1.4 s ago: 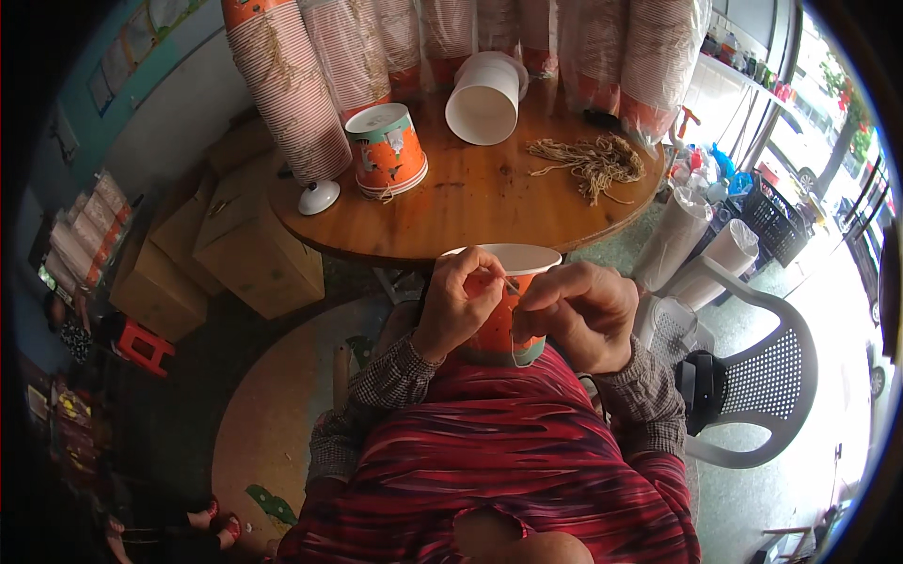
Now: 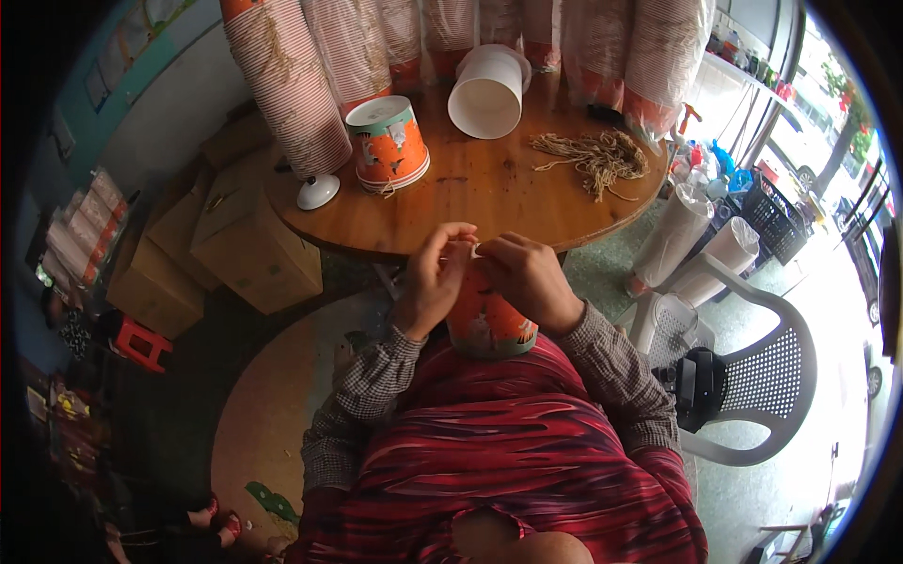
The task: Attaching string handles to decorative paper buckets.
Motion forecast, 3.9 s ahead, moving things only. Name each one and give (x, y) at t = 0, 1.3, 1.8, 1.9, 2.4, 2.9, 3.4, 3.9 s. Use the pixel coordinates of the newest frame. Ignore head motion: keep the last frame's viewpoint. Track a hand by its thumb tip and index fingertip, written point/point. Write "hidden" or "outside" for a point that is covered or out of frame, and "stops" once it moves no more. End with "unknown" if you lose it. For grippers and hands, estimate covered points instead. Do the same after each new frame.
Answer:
orange decorated paper bucket: (492, 307) (508, 298) (481, 291) (486, 290) (466, 298) (455, 314) (473, 308) (476, 300)
piece of tan twine: (476, 248) (461, 240) (430, 227) (432, 227) (431, 236) (459, 250) (484, 263) (485, 264)
left hand: (465, 240)/(471, 228) (442, 235)/(451, 247) (409, 208)/(422, 221) (411, 208)/(424, 220) (410, 225)/(425, 234) (476, 264)/(483, 270) (483, 268)/(483, 269) (468, 259)/(470, 264)
right hand: (493, 260)/(490, 250) (506, 253)/(507, 237) (511, 265)/(511, 241) (523, 273)/(519, 255) (479, 283)/(477, 269) (494, 276)/(489, 249) (502, 274)/(498, 257) (504, 268)/(506, 271)

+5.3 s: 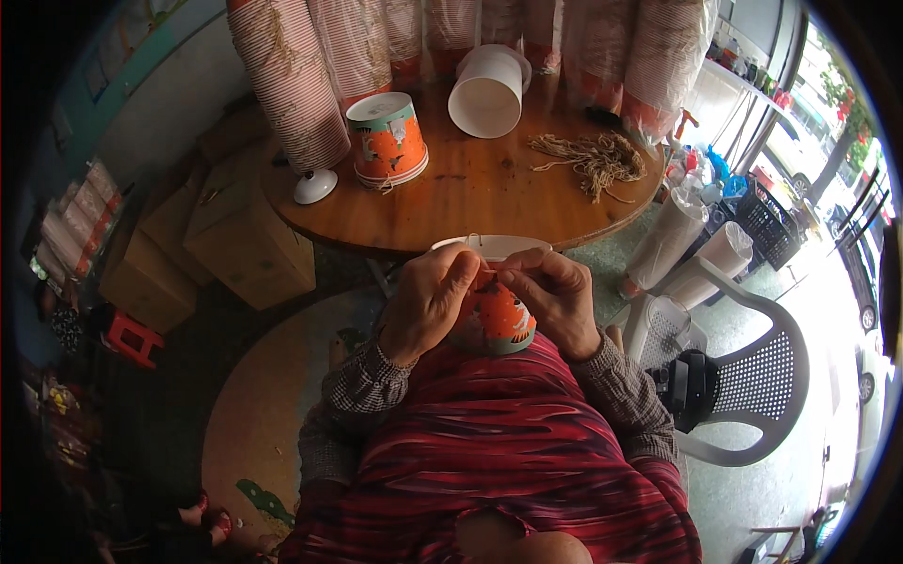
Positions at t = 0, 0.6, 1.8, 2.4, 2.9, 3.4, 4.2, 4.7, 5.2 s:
piece of tan twine: (490, 269) hidden hidden (494, 280) (493, 281) (512, 261) (513, 265) (510, 267) hidden
left hand: (477, 257)/(479, 269) (496, 271)/(488, 273) (495, 262)/(500, 252) (483, 260)/(486, 248) (488, 266)/(490, 247) (485, 264)/(495, 244) (496, 267)/(501, 257) (498, 270)/(500, 259) (519, 266)/(516, 271)
right hand: (506, 278)/(502, 268) (505, 278)/(505, 266) (529, 304)/(529, 295) (482, 345)/(470, 328) (485, 349)/(474, 331) (557, 263)/(559, 257) (534, 290)/(540, 280) (525, 283)/(529, 272) (525, 283)/(526, 271)

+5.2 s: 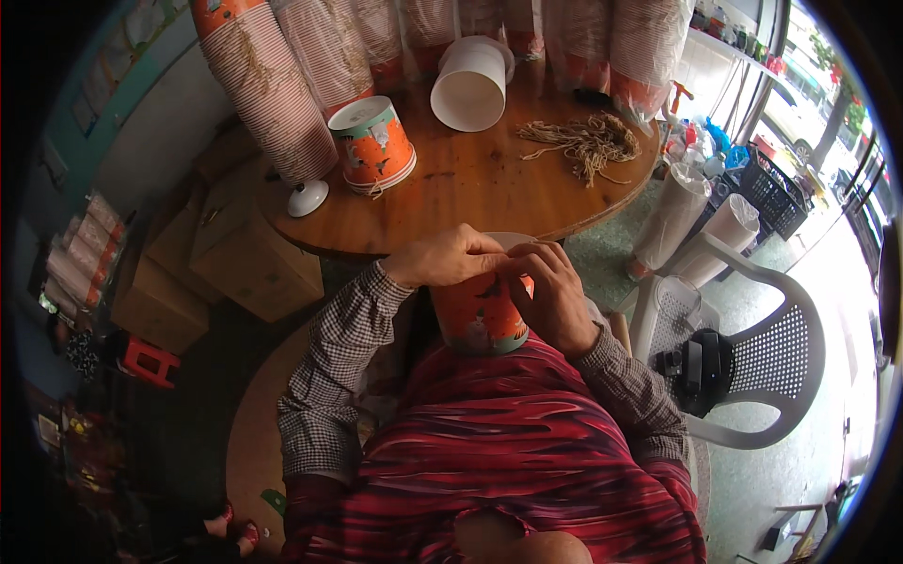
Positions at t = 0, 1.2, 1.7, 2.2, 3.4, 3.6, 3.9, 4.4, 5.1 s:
orange decorated paper bucket: (481, 298) (478, 293) (482, 298) (481, 296) (491, 295) (492, 294) (500, 292) (501, 295) (492, 295)
left hand: (507, 261)/(507, 265) (487, 251)/(478, 256) (491, 231)/(476, 230) (487, 252)/(485, 250) (509, 248)/(505, 248) (512, 251)/(507, 251) (507, 245)/(505, 247) (505, 245)/(503, 247) (484, 245)/(485, 248)
right hand: (515, 277)/(515, 265) (526, 245)/(521, 236) (490, 253)/(489, 250) (500, 245)/(495, 240) (506, 223)/(501, 228) (506, 227)/(500, 227) (528, 227)/(518, 213) (513, 252)/(511, 243) (517, 228)/(520, 232)

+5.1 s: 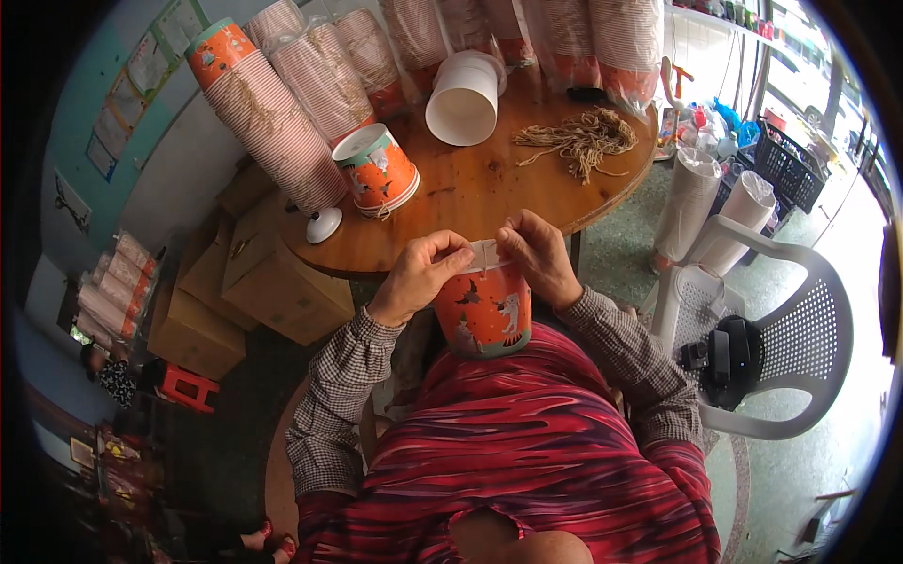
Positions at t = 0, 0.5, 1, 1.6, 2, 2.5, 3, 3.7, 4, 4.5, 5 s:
piece of tan twine: (484, 258) (484, 239) (496, 245) (492, 244) (496, 249) (489, 239) (483, 234) (483, 239) (487, 239) (489, 244) (483, 249)
left hand: (471, 253)/(475, 255) (469, 244)/(474, 240) (490, 242)/(496, 234) (467, 227)/(475, 213) (505, 247)/(505, 231) (484, 230)/(484, 224) (476, 232)/(475, 225) (478, 236)/(478, 232) (481, 243)/(478, 237) (487, 248)/(488, 245) (480, 233)/(491, 238)
right hand: (501, 233)/(506, 237) (511, 221)/(512, 230) (498, 236)/(508, 231) (512, 221)/(514, 223) (504, 229)/(513, 228) (507, 226)/(498, 220) (494, 243)/(495, 248) (495, 253)/(498, 248) (499, 251)/(500, 246) (502, 249)/(503, 240) (498, 248)/(495, 233)

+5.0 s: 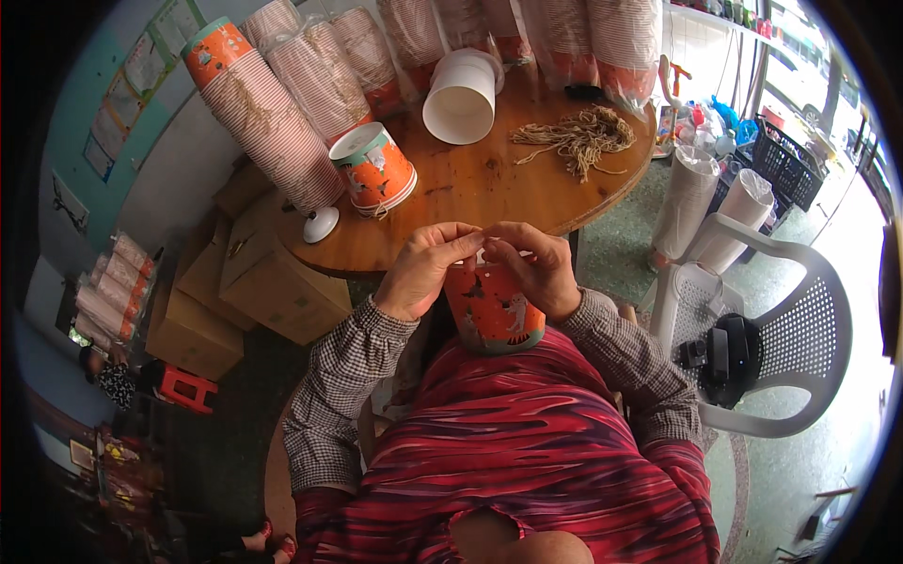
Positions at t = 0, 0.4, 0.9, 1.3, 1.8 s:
left hand: (478, 232)/(490, 237) (483, 247)/(486, 247) (476, 277)/(475, 273) (479, 265)/(474, 249) (481, 254)/(485, 236)

